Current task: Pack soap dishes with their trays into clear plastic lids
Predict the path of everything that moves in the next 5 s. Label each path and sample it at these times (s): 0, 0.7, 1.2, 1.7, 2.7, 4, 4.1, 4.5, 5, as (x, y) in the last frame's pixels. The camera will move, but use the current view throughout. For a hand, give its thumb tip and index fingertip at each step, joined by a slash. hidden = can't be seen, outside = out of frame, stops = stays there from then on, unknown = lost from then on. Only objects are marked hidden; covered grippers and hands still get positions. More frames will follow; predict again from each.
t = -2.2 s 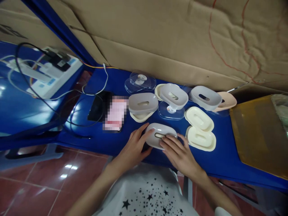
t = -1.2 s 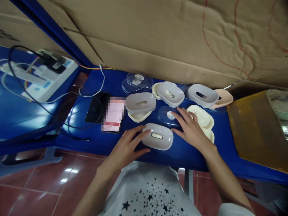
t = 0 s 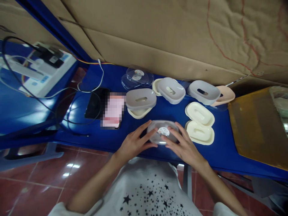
gray soap dish: (163, 133) (159, 126) (156, 123) (158, 123) (175, 103) stops
gray soap dish: (171, 90) (171, 90) (171, 90) (171, 90) (187, 144) (176, 141) (175, 142) (180, 140) (176, 144)
cream tray: (200, 133) (196, 132) (184, 143) (185, 146) hidden hidden hidden hidden hidden
clear plastic lid: (163, 131) (159, 124) (156, 121) (158, 122) (176, 102) stops
clear plastic lid: hidden hidden (186, 88) (186, 88) (186, 88) (186, 88) (188, 87) (189, 138) (176, 143)
left hand: (155, 144)/(157, 129) (152, 134)/(153, 122) (174, 156)/(179, 151) (149, 134)/(157, 132) (175, 152)/(177, 146) (167, 149)/(168, 142) (166, 150)/(167, 142) (182, 157)/(182, 132) (170, 158)/(174, 131)
right hand: (168, 144)/(161, 136) (188, 142)/(189, 128) (194, 140)/(193, 130) (185, 112)/(185, 102) (195, 160)/(193, 153) (180, 96)/(183, 92) (188, 93)/(190, 93) (212, 147)/(206, 145) (183, 158)/(187, 143)

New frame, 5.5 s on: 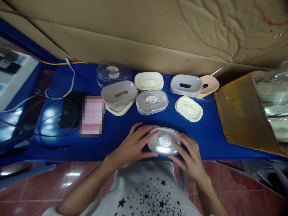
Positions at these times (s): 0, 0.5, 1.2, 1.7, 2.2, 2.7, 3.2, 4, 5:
gray soap dish: (164, 142) (164, 140) (147, 127) (148, 119) (147, 121) (149, 119) (179, 116) (187, 96) (187, 96)
gray soap dish: (186, 85) (186, 85) (186, 85) (186, 85) (192, 127) (172, 145) (169, 149) (153, 138) (154, 136)
cream tray: (189, 109) (189, 109) (189, 108) (179, 128) (176, 135) (155, 146) (155, 152) hidden hidden
clear plastic lid: (164, 140) (164, 139) (146, 126) (148, 118) (148, 119) (149, 118) (180, 114) (188, 94) (188, 94)
clear plastic lid: (207, 98) (207, 98) (207, 98) (207, 98) (207, 98) (207, 98) (207, 98) (207, 98) (206, 132)
left hand: (157, 154)/(160, 132) (155, 151)/(159, 131) (142, 137)/(137, 122) (141, 130)/(138, 114) (169, 146)/(175, 139) (144, 132)/(147, 123) (167, 131)/(173, 119) (143, 146)/(148, 139) (143, 144)/(148, 138)
right hand: (172, 154)/(171, 143) (171, 152)/(170, 143) (193, 119)/(192, 110) (189, 104)/(188, 93) (192, 140)/(192, 133) (176, 158)/(173, 152) (175, 158)/(169, 153) (166, 150)/(158, 146) (192, 150)/(202, 133)

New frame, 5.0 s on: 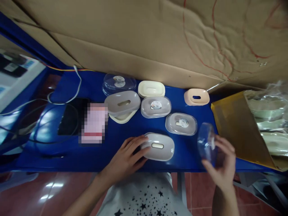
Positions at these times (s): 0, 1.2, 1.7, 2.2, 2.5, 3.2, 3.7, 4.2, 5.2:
gray soap dish: (158, 146) (167, 142) (187, 128) stops
gray soap dish: (122, 103) (121, 103) (132, 130) (148, 137) (147, 142) (148, 143) (145, 142) (137, 142) (149, 140)
cream tray: (122, 118) (123, 119) (125, 132) (127, 146) hidden hidden hidden hidden hidden
clear plastic lid: (207, 145) (167, 142) (188, 127) stops
clear plastic lid: (120, 82) (120, 82) (120, 82) (120, 82) (120, 82) (120, 82) (116, 84) (120, 90) (149, 139)
left hand: (144, 154)/(150, 148) (124, 124)/(123, 111) (136, 145)/(139, 142) (137, 152)/(133, 138) (143, 156)/(141, 139) (140, 155)/(145, 144) (135, 154)/(140, 143) (128, 155)/(125, 138) (140, 151)/(144, 132)
right hand: (193, 161)/(203, 144) (170, 153)/(170, 142) (186, 141)/(186, 132) (161, 148)/(151, 144) (159, 155)/(148, 152) (155, 158)/(146, 158) (123, 97)/(116, 81) (123, 109)/(115, 87) (155, 154)/(146, 141)

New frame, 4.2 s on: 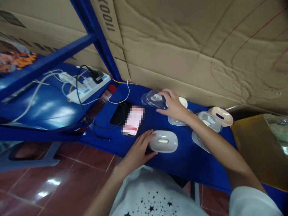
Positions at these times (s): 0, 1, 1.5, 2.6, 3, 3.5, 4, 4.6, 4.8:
gray soap dish: (163, 142) (173, 142) (172, 142) (163, 130) (160, 127) (160, 125) (160, 119) stops
cream tray: (183, 103) (183, 103) (183, 103) (175, 102) (174, 101) (180, 99) (192, 113) (178, 143) (175, 144)
clear plastic lid: (157, 99) (174, 140) (172, 141) (163, 129) (160, 126) (160, 124) (160, 118) stops
left hand: (154, 151)/(156, 135) (163, 150)/(171, 133) (163, 150)/(169, 134) (157, 139)/(161, 131) (155, 136)/(158, 128) (158, 133)/(162, 127) (165, 132)/(169, 122) (168, 150)/(171, 136) (164, 156)/(170, 136)
right hand: (158, 112)/(157, 97) (177, 156)/(173, 140) (177, 156)/(177, 135) (183, 106)/(180, 105) (178, 105)/(176, 102) (186, 102)/(183, 101) (196, 117)/(194, 115) (224, 123)/(220, 118) (223, 123)/(221, 119)

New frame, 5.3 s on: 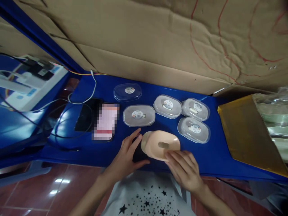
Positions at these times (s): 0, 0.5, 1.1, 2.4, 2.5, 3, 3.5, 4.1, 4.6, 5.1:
gray soap dish: (194, 130) (194, 130) (194, 130) (194, 130) (194, 130) (192, 130) (171, 160) (164, 157) (164, 146) (206, 137)
peach soap dish: (163, 145) (152, 147) (148, 146) (156, 147) (155, 148) (145, 118) (144, 114) stops
clear plastic lid: (194, 128) (194, 128) (194, 128) (194, 128) (194, 128) (194, 129) (178, 138) (186, 129) stops
clear plastic lid: (128, 92) (128, 92) (127, 93) (157, 146) (156, 146) (146, 117) (145, 113) stops
left hand: (147, 157)/(144, 136) (142, 156)/(146, 144) (140, 155)/(144, 147) (150, 158)/(150, 135) (149, 158)/(151, 136) (140, 129)/(138, 114) (168, 175)/(172, 152) (162, 162)/(165, 148) (155, 156)/(160, 141) (166, 145)/(170, 134)
right hand: (173, 163)/(165, 157) (162, 164)/(148, 165) (135, 103)/(122, 95) (159, 157)/(153, 143) (157, 159)/(154, 143) (191, 144)/(196, 132) (183, 152)/(181, 142) (163, 179)/(163, 157) (165, 161)/(160, 150) (201, 150)/(205, 139)

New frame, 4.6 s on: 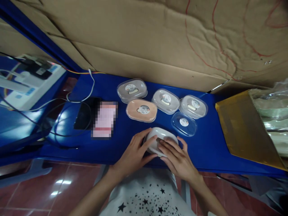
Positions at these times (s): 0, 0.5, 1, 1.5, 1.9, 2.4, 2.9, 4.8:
gray soap dish: (166, 101) (166, 101) (166, 101) (166, 101) (166, 101) (166, 101) (162, 96) (163, 110)
gray soap dish: (162, 141) (204, 132) (216, 132) stops
peach soap dish: (141, 110) (141, 110) (145, 125) (145, 127) (147, 118) (136, 106) (134, 106) (133, 110)
cream tray: hidden (168, 140) (180, 147) stops
clear plastic lid: (166, 100) (166, 100) (166, 100) (166, 100) (166, 100) (168, 93) (173, 90) (173, 90)
clear plastic lid: (194, 105) (194, 105) (194, 105) (194, 105) (194, 105) (194, 105) (194, 105) (204, 99)
clear plastic lid: (131, 89) (131, 89) (131, 89) (131, 89) (131, 89) (131, 89) (131, 89) (121, 80)
clear plastic lid: (142, 109) (142, 109) (144, 117) (135, 108) (135, 108) hidden hidden hidden
left hand: (154, 151)/(158, 136) (164, 141)/(168, 129) (144, 123)/(146, 116) (146, 138)/(150, 131) (146, 130)/(151, 124) (145, 116)/(152, 109) (153, 110)/(157, 106) (123, 87)/(123, 81)
right hand: (164, 156)/(158, 145) (199, 144)/(202, 134) (151, 151)/(146, 139) (153, 145)/(148, 133) (169, 129)/(166, 116) (174, 99)/(170, 92) (163, 107)/(157, 99) (199, 105)/(200, 94)

